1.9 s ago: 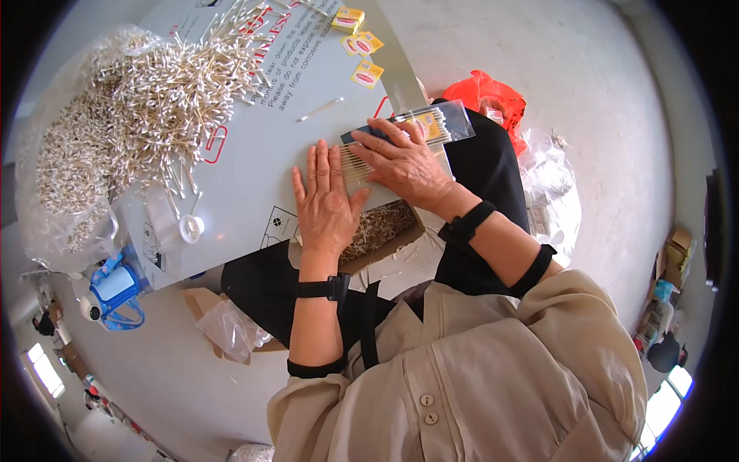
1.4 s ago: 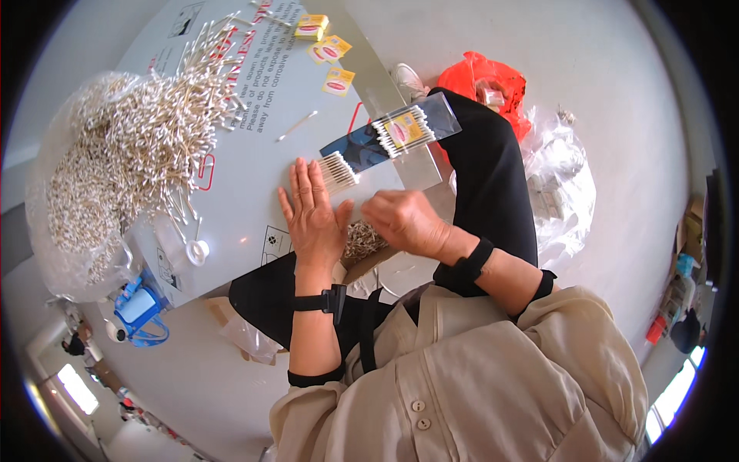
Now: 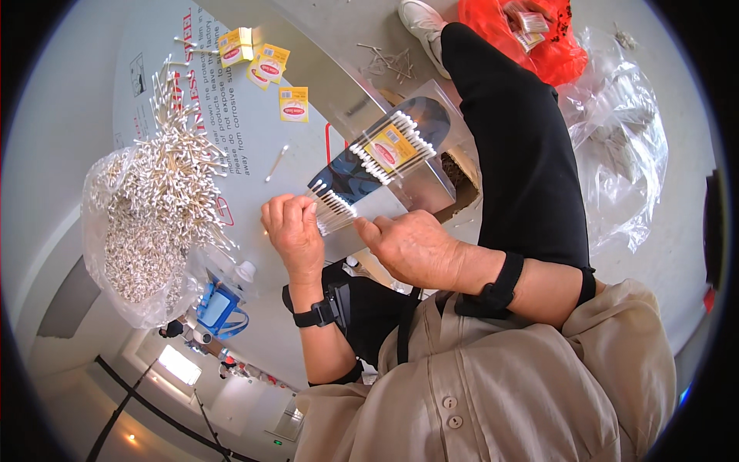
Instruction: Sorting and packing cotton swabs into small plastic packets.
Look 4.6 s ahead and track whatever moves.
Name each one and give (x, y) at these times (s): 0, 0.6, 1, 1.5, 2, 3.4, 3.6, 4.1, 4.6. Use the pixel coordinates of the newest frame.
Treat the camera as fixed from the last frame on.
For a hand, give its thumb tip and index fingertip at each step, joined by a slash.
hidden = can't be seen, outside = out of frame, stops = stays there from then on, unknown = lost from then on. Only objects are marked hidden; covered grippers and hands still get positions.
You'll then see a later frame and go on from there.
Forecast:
row of cotton swabs: (333, 209) (330, 213) (330, 213) (330, 213) (330, 213) (341, 189) (343, 186) (348, 171) (367, 158)
clear packet with swabs and yellow label: (398, 142) (398, 142) (398, 142) (398, 142) (398, 142) (398, 142) (381, 156) stops
dark blue flat packing plate: (346, 176) (346, 176) (346, 176) (346, 176) (346, 176) (346, 176) (351, 169) (358, 160) (335, 174)
left hand: (314, 205)/(308, 202) (303, 234)/(301, 239) (352, 255)/(345, 257) (281, 167)/(276, 164) (281, 212)/(277, 193) (368, 205)/(318, 179) (367, 204)/(317, 179) (378, 187)/(319, 165) (409, 173)/(341, 146)
right hand: (389, 248)/(366, 221) (381, 236)/(369, 219) (379, 220)/(372, 211) (379, 221)/(374, 217) (360, 206)/(348, 184) (369, 195)/(335, 171) (399, 164)/(368, 111) (404, 179)/(383, 106) (401, 186)/(381, 108)

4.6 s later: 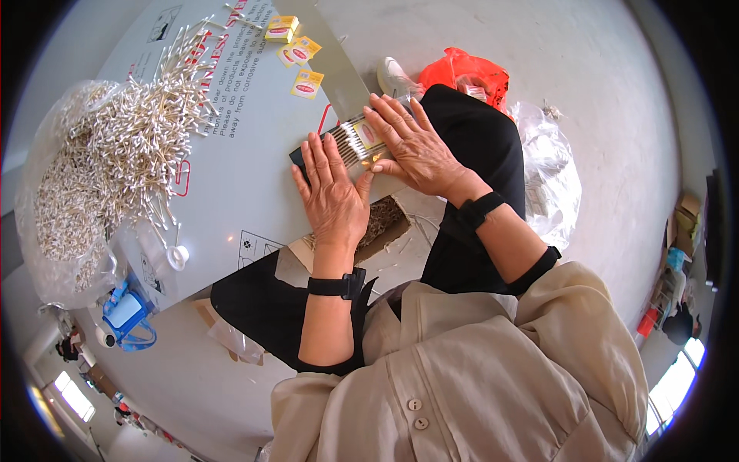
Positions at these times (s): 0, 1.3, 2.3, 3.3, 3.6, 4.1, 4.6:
blue water bottle with white lid and strap: (124, 315) (124, 315) (124, 315) (134, 310) (143, 375) (215, 451) (266, 394)
clear packet with swabs and yellow label: (368, 134) (379, 128) stops
left hand: (373, 168)/(323, 136) (325, 139)/(305, 112) (221, 246)/(208, 243) (118, 321)/(110, 328) (128, 385)/(120, 390) outside (263, 449)/(207, 448)
right hand: (370, 171)/(368, 109) (386, 104)/(375, 99) (326, 191)/(325, 189) (318, 157)/(323, 163) (306, 157)/(311, 161) (225, 373)/(217, 360) (259, 367)/(257, 383)

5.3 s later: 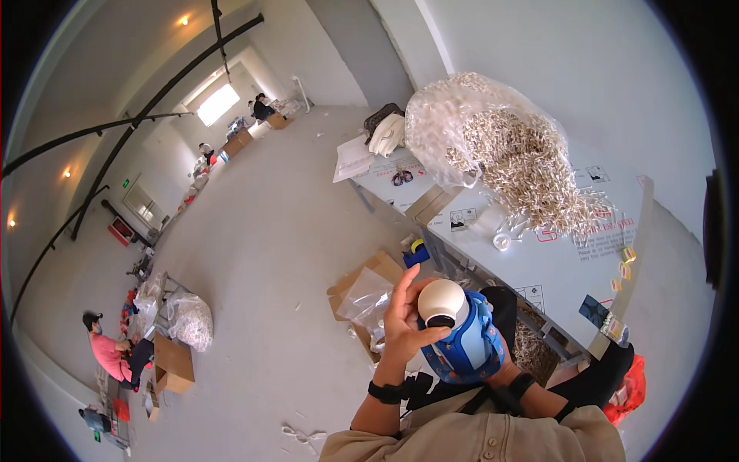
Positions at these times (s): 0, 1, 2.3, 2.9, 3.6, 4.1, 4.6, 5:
blue water bottle with white lid and strap: (458, 333) (467, 328) (466, 362) (476, 371) (473, 377) (474, 393) stops
left hand: (451, 329)/(417, 266) (468, 327)/(439, 266) (436, 398)/(422, 333) (437, 366)/(460, 333) (428, 396)/(459, 357) (432, 406)/(466, 367) (427, 416)/(469, 382) (437, 421)/(471, 382)
right hand: (482, 339)/(469, 318) (492, 324)/(468, 322) unknown

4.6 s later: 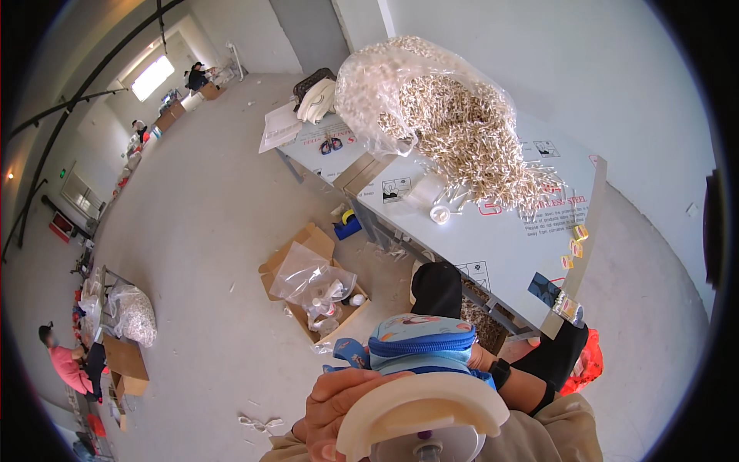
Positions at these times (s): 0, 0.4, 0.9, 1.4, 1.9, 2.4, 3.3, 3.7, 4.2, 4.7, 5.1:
blue water bottle with white lid and strap: (423, 390) (423, 389) (422, 392) (411, 397) (413, 415) (406, 410) (409, 424) (422, 419) (421, 403) (419, 337) (426, 325)
left hand: (365, 444)/(410, 402) (378, 445)/(413, 397) (355, 446)/(405, 399) (250, 461)/(274, 386) outside/(337, 451) outside/(367, 435) outside outside/(301, 387) (323, 450)/(340, 389) (423, 434)/(314, 294) (423, 371)/(404, 280)
right hand: (432, 335)/(395, 335) (428, 336)/(395, 334) (425, 335)/(393, 333) (416, 333)/(386, 336) (410, 336)/(378, 331) (406, 334)/(376, 332) unknown

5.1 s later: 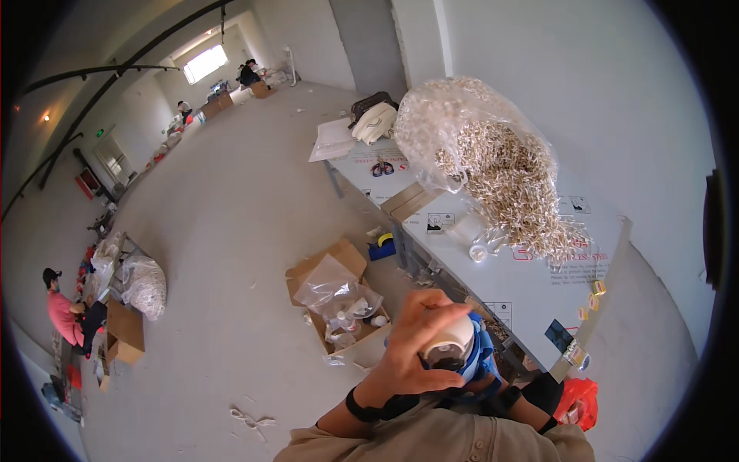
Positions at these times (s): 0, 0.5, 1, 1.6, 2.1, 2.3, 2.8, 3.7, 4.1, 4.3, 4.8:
blue water bottle with white lid and strap: (460, 349) (465, 337) (466, 338) (470, 334) (446, 337) (418, 340) (379, 303) (390, 179) (387, 178) (390, 179) (384, 182)
left hand: (463, 384)/(461, 303) (490, 345)/(486, 298) (482, 362)/(475, 313) (487, 363)/(443, 294) (456, 364)/(429, 318) (416, 347)/(402, 318) (379, 298)/(357, 280) (397, 167)/(376, 161) (394, 165)/(374, 158) (384, 179)/(364, 172) (401, 213)/(390, 206)
right hand: (448, 362)/(452, 328) (454, 357)/(448, 331) (477, 338)/(459, 325) (502, 333)/(467, 322) (485, 335)/(454, 326) (469, 342)/(441, 337) (449, 373)/(422, 364) (439, 284)/(434, 277) (520, 327)/(524, 311) stops

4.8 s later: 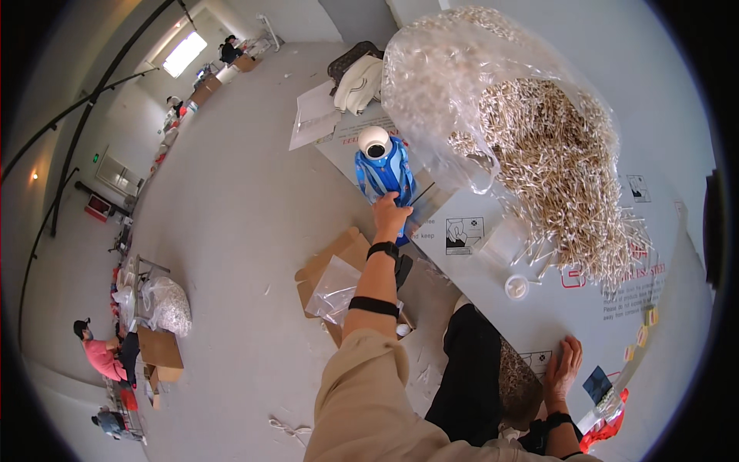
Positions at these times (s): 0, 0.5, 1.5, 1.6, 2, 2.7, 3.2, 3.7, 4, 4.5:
left hand: (411, 207)/(396, 197) (386, 186)/(385, 189) (382, 204)/(376, 204) (377, 209)/(375, 205) (404, 207)/(403, 202) (391, 205)/(389, 201) (375, 195)/(371, 184) (458, 275)/(451, 274) (510, 351)/(509, 346) (509, 334)/(501, 329)

